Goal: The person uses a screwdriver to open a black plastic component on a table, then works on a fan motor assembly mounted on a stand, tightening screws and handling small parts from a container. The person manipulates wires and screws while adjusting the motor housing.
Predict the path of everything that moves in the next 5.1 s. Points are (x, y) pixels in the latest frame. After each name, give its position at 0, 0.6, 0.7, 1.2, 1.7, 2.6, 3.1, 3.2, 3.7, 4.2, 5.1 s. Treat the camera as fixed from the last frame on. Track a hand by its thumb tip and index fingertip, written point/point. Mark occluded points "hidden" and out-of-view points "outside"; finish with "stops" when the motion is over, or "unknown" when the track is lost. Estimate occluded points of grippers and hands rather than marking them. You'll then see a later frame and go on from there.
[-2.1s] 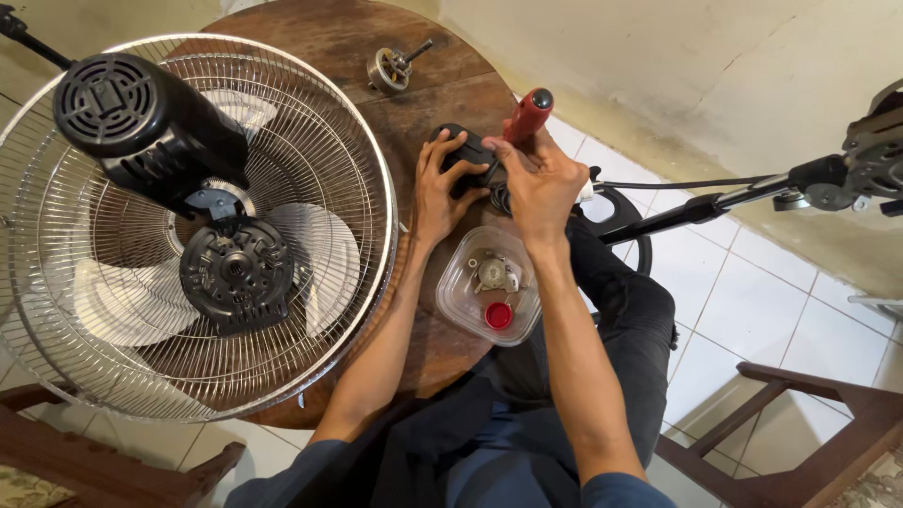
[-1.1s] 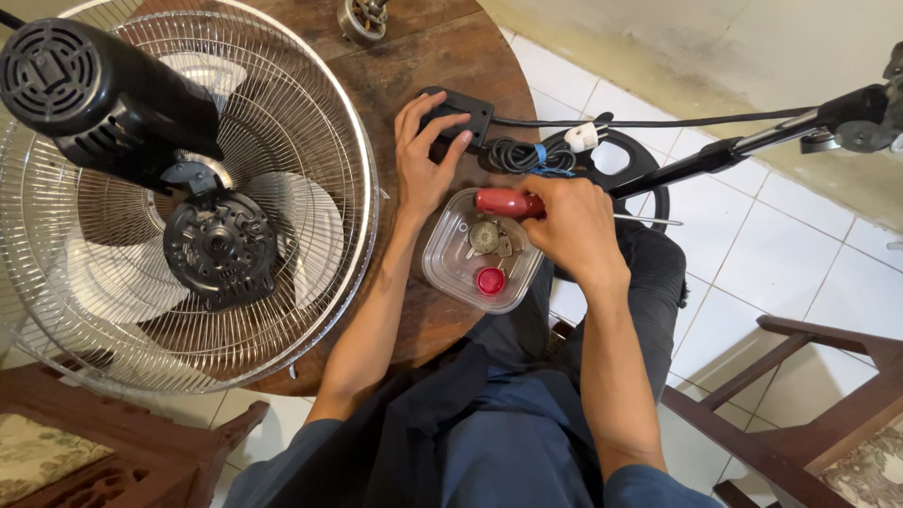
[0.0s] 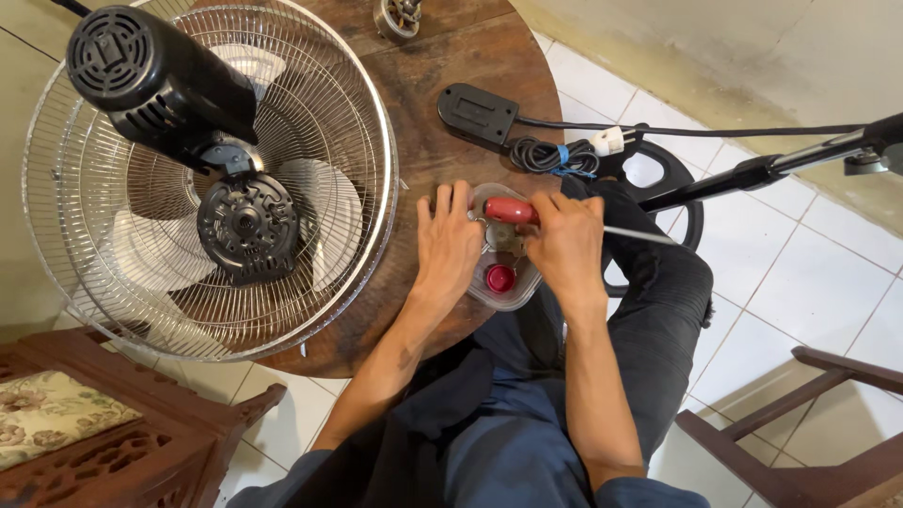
red-handled screwdriver: (545, 216) (545, 202) (548, 206) (545, 202) (549, 205) (564, 188) (522, 130) (523, 131) (530, 134) (532, 138) (491, 21)
black plastic switch box: (477, 114) (477, 114) (477, 114) (477, 114) (477, 114) (466, 122) (471, 131) stops
left hand: (475, 235)/(467, 241) (490, 246)/(497, 219) (489, 243)/(499, 218) (514, 278)/(509, 267) (508, 260)/(504, 255) (458, 104)/(455, 97) (456, 111)/(455, 106) (454, 121)/(457, 111) (441, 122)/(444, 104) (443, 128)/(447, 112) (452, 130)/(438, 96)
right hand: (533, 232)/(534, 210) (520, 240)/(532, 187) (523, 244)/(535, 192) (527, 227)/(542, 197) (528, 221)/(544, 200) (529, 193)/(552, 171) (487, 160)/(504, 123) (496, 157)/(504, 124) (503, 158)/(508, 125) (506, 157)/(507, 122) (475, 38)/(485, 13)

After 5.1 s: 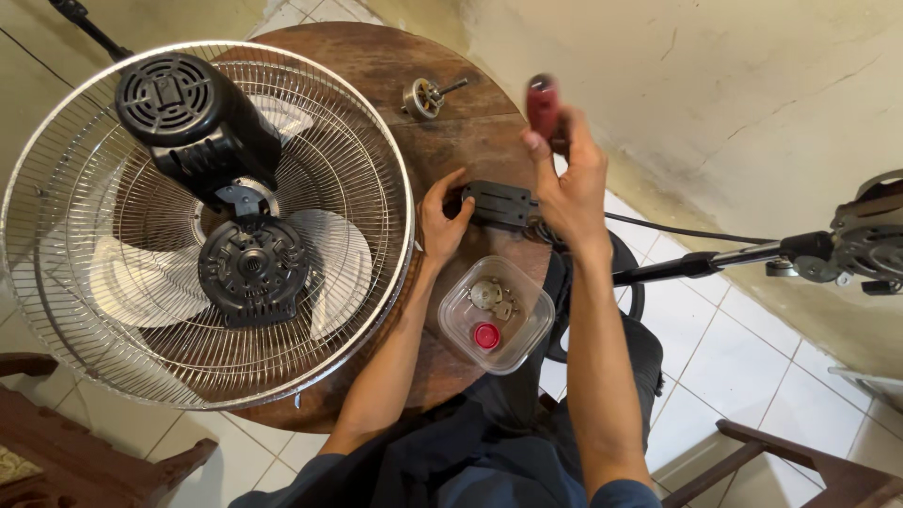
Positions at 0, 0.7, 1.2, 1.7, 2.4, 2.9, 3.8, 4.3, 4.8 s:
red-handled screwdriver: (542, 127) (512, 133) (511, 131) (511, 136) (508, 136) (492, 129) (511, 141) (509, 136) (491, 141)
right hand: (527, 138)/(536, 120) (495, 136)/(510, 115) (498, 141)/(531, 86) (503, 140)/(533, 87) (502, 140)/(530, 94) (480, 130)/(511, 97) (482, 120)/(512, 97) (492, 127)/(511, 95) (459, 134)/(484, 91)

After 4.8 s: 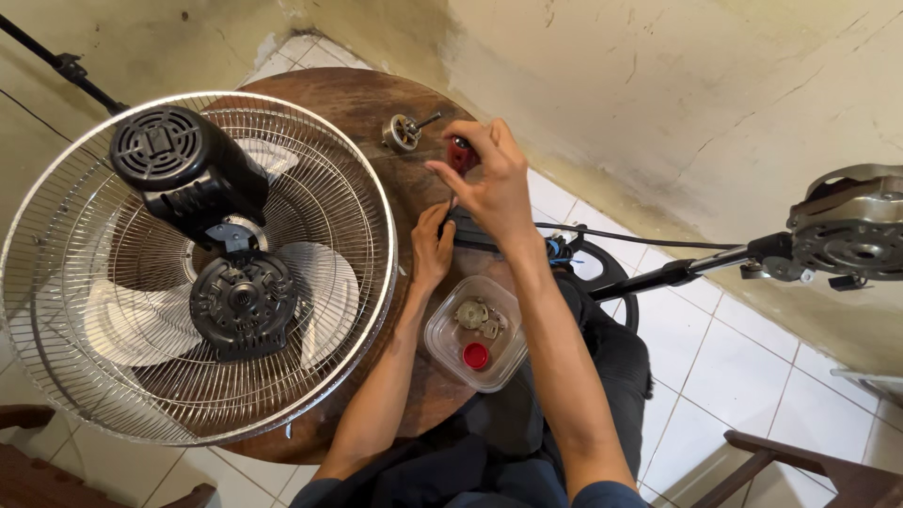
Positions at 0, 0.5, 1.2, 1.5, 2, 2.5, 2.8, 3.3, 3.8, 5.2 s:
red-handled screwdriver: (459, 164) (467, 161) (466, 151) (470, 145) (470, 156) (484, 160) (467, 160) (454, 155) (459, 156) (470, 164)
right hand: (429, 160)/(447, 120) (451, 154)/(467, 112) (451, 153)/(472, 108) (447, 141)/(476, 98) (446, 162)/(470, 115) (456, 159)/(499, 126) (452, 170)/(474, 122) (447, 164)/(451, 117) (445, 162)/(461, 119) (440, 176)/(472, 148)

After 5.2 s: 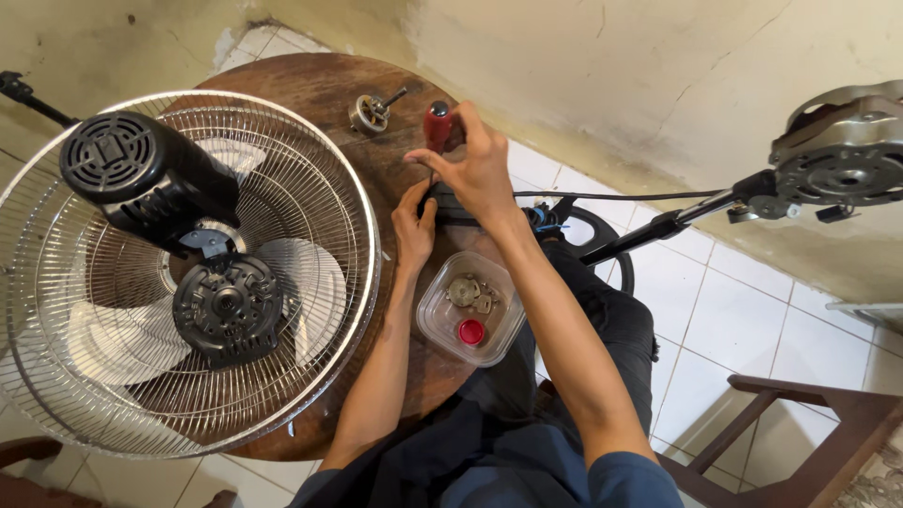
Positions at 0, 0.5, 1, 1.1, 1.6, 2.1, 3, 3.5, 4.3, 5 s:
red-handled screwdriver: (437, 137) (427, 135) (436, 138) (429, 137) (446, 149) (517, 139) (544, 202) (485, 193) (430, 131) (686, 162)
black plastic switch box: (457, 205) (457, 202) (455, 198) (455, 198) (452, 199) (460, 200) (486, 205) (446, 198) (439, 196) (439, 196)
left hand: (432, 201)/(432, 178) (432, 197)/(431, 174) (434, 196)/(429, 177) (434, 195)/(429, 175) (435, 194)/(429, 177) (435, 198)/(433, 177) (472, 229)/(469, 179) (419, 212)/(426, 168) (383, 151)/(383, 107) (652, 203)/(772, 145)
right hand: (408, 154)/(438, 120) (408, 151)/(430, 124) (416, 160)/(423, 138) (411, 160)/(423, 136) (420, 160)/(425, 149) (475, 127)/(471, 129) (535, 212)/(538, 193) (476, 210)/(483, 193) (445, 140)/(412, 96) (641, 163)/(660, 134)

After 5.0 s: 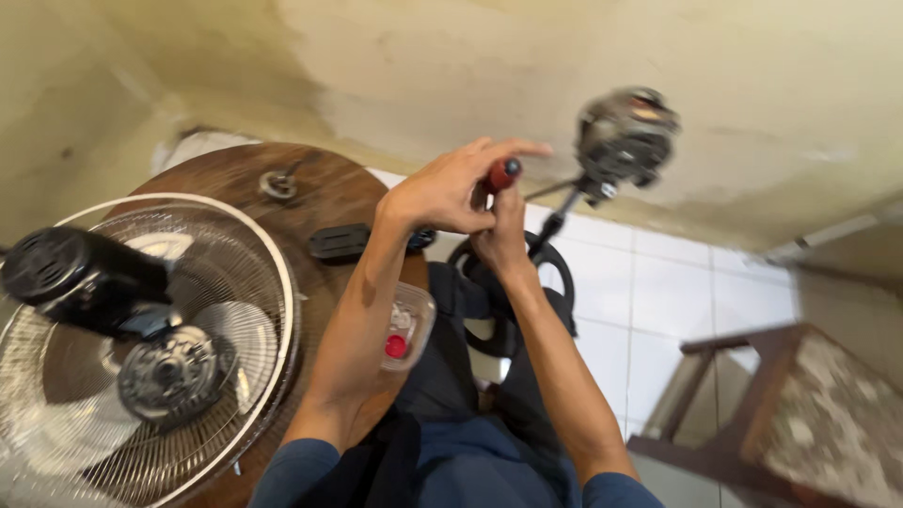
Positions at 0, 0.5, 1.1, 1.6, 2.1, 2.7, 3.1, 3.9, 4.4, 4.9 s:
red-handled screwdriver: (499, 179) (658, 275) (657, 257) (660, 255) (659, 230) (648, 244) (640, 247) (607, 258) (603, 257) (585, 256)
bare metal fan motor: (625, 137) (625, 137) (625, 137) (625, 155) (623, 159) (619, 158) stops
left hand: (484, 217)/(543, 154) (650, 297)/(681, 298) (662, 111)/(665, 110) (644, 130)/(656, 131) (644, 133)/(652, 132) (642, 133)/(647, 131) (638, 136)/(648, 133) (632, 139)/(648, 141) (635, 143)/(655, 139) (631, 137)/(652, 146)
right hand: (473, 187)/(479, 162) (691, 262)/(664, 236) (667, 242)/(642, 228) (675, 237)/(641, 225) (649, 222)/(654, 229) (642, 220)/(638, 231) (640, 203)/(630, 209) (622, 188)/(624, 199) (640, 182)/(618, 177) (629, 187)/(616, 185)

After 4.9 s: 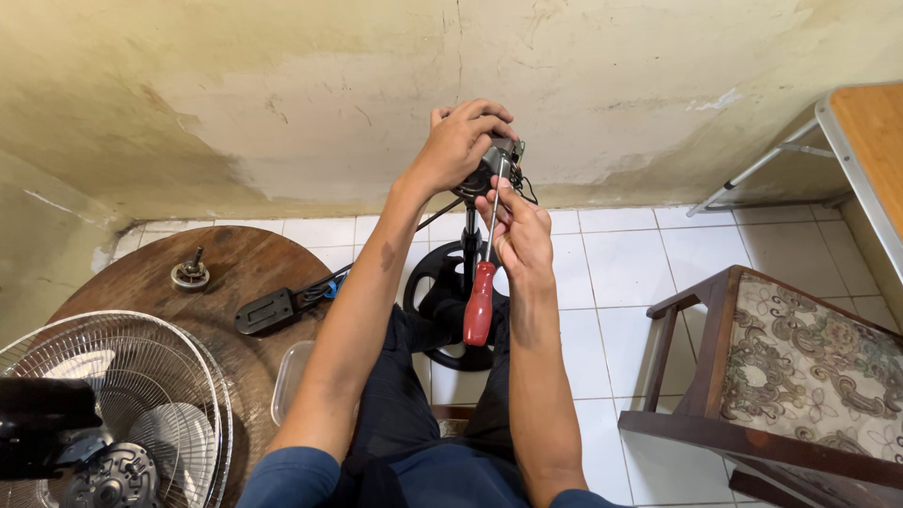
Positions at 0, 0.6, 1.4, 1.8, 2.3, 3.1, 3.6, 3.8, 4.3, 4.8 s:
red-handled screwdriver: (487, 262) (476, 267) (438, 254) (483, 280) (493, 267) (507, 246) (500, 256) (497, 261) (501, 257) (506, 252)
bare metal fan motor: (483, 152) (485, 152) (486, 153) (480, 150) (472, 156) (464, 159) (465, 153) stops
left hand: (484, 138)/(509, 140) (482, 141)/(509, 144) (485, 141)/(509, 146) (504, 154)/(504, 144) (495, 157)/(499, 144) (482, 175)/(472, 150) (463, 178)/(460, 169) (465, 183)/(463, 170) (463, 179)/(463, 166) (462, 177)/(458, 168)
right hand: (506, 183)/(496, 184) (497, 178)/(497, 179) (494, 175)/(491, 176) (494, 186)/(490, 192) (511, 143)/(505, 145) (496, 160)/(493, 159) (484, 177)/(484, 184) (487, 175)/(487, 183) (487, 176)/(487, 179) (493, 172)/(491, 166)

